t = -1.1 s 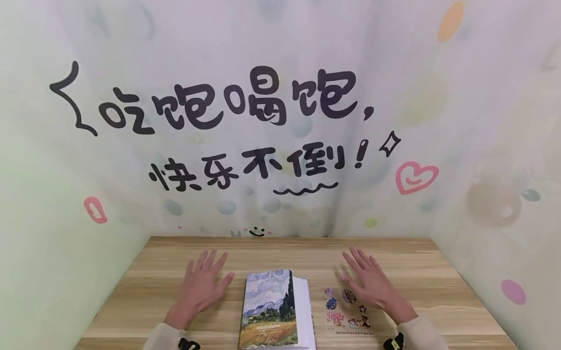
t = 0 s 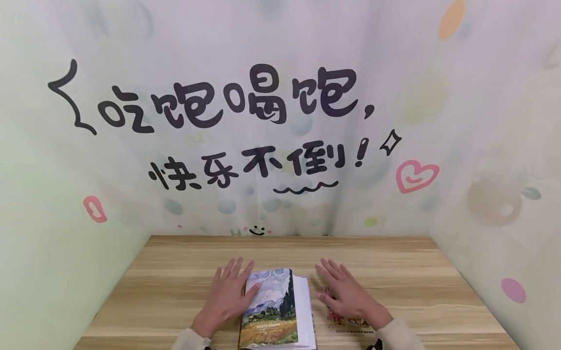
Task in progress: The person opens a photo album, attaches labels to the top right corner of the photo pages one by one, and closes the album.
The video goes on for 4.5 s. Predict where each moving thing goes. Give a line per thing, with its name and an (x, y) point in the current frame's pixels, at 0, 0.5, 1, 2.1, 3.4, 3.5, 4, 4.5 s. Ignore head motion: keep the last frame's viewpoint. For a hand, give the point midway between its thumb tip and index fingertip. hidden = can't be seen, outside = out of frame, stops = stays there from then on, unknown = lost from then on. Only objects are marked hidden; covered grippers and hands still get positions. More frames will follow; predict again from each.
left hand: (256, 271) (266, 274) (274, 279) (295, 293) (288, 282) (286, 280) (278, 276) (268, 271)
right hand: (317, 279) (307, 285) (302, 291) (298, 297) (297, 297) unknown

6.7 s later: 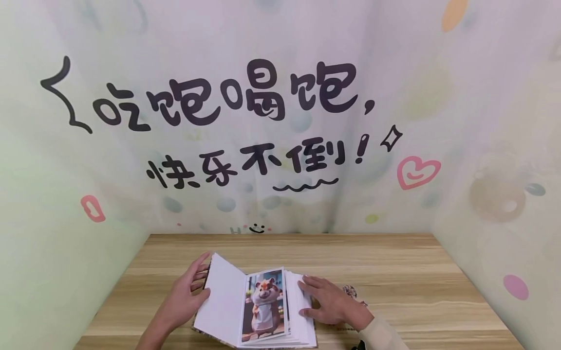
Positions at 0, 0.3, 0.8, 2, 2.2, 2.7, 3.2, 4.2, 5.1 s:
left hand: (210, 269) (204, 273) (197, 282) (198, 294) (197, 295) (198, 294) (199, 294) (214, 281) (259, 283)

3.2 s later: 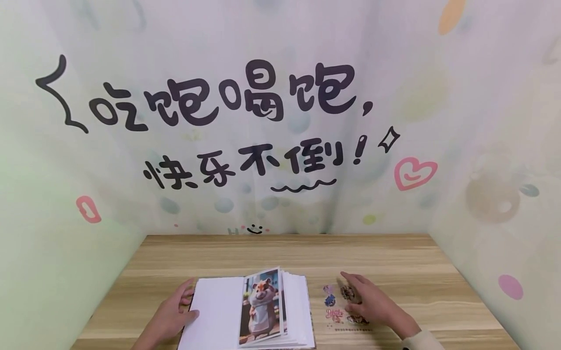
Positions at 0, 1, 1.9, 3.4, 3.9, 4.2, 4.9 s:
clear sticker sheet: (344, 311) (345, 309) (341, 312) (327, 309) (316, 311) (312, 311) (310, 310)
small cartoon sticker: (346, 293) (351, 291) (349, 295) (330, 290) (320, 293) (316, 290) (312, 290)
left hand: (196, 295) (212, 282) (258, 284) (309, 286) (309, 285) (304, 282) (301, 277)
right hand: (343, 288) (342, 291) (339, 292) (323, 284) (313, 289) (309, 288) (303, 293)

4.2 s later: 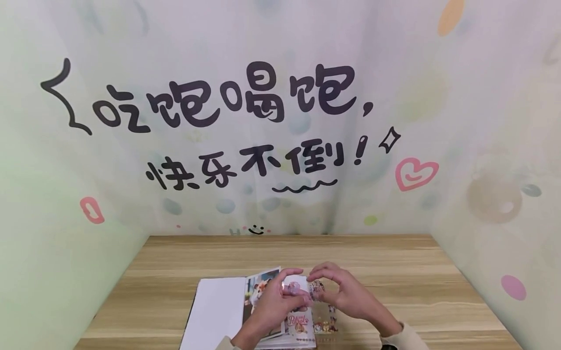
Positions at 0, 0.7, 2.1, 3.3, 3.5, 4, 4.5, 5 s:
clear sticker sheet: (312, 311) (311, 310) (311, 310) (308, 313) (306, 312) (308, 312) (316, 308) (325, 307)
small cartoon sticker: (316, 290) (313, 290) (316, 289) (317, 286) (321, 283) (326, 278) (331, 273) (332, 273)
left hand: (305, 283) (302, 277) (303, 278) (302, 282) (300, 284) (301, 285) (309, 283) (318, 285)
right hand: (310, 288) (303, 293) (309, 289) (315, 285) (322, 279) (328, 274) (334, 267) (335, 267)

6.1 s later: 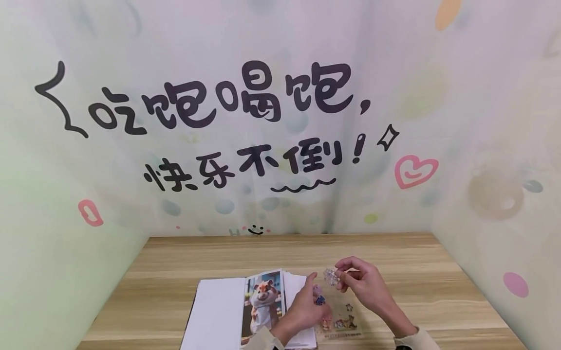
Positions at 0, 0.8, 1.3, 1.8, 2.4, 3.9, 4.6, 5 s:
small cartoon sticker: (332, 276) (327, 273) (324, 274) (322, 277) (317, 278) (281, 276) (276, 280) (276, 280)
left hand: (322, 289) (318, 277) (291, 266) (272, 277) (273, 295) (282, 312) stops
right hand: (335, 270) (331, 271) (328, 274) (325, 273) (320, 272) (284, 271) (278, 275) (277, 277)

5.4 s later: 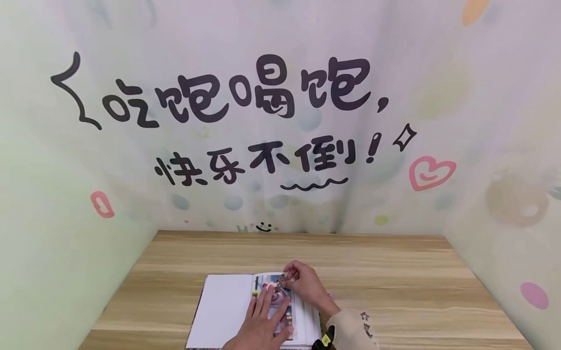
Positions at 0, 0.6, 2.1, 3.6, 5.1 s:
left hand: (290, 312) (290, 312) (290, 312) (292, 314) (239, 289)
right hand: (283, 278) (282, 276) (293, 275) (295, 285) (296, 279)

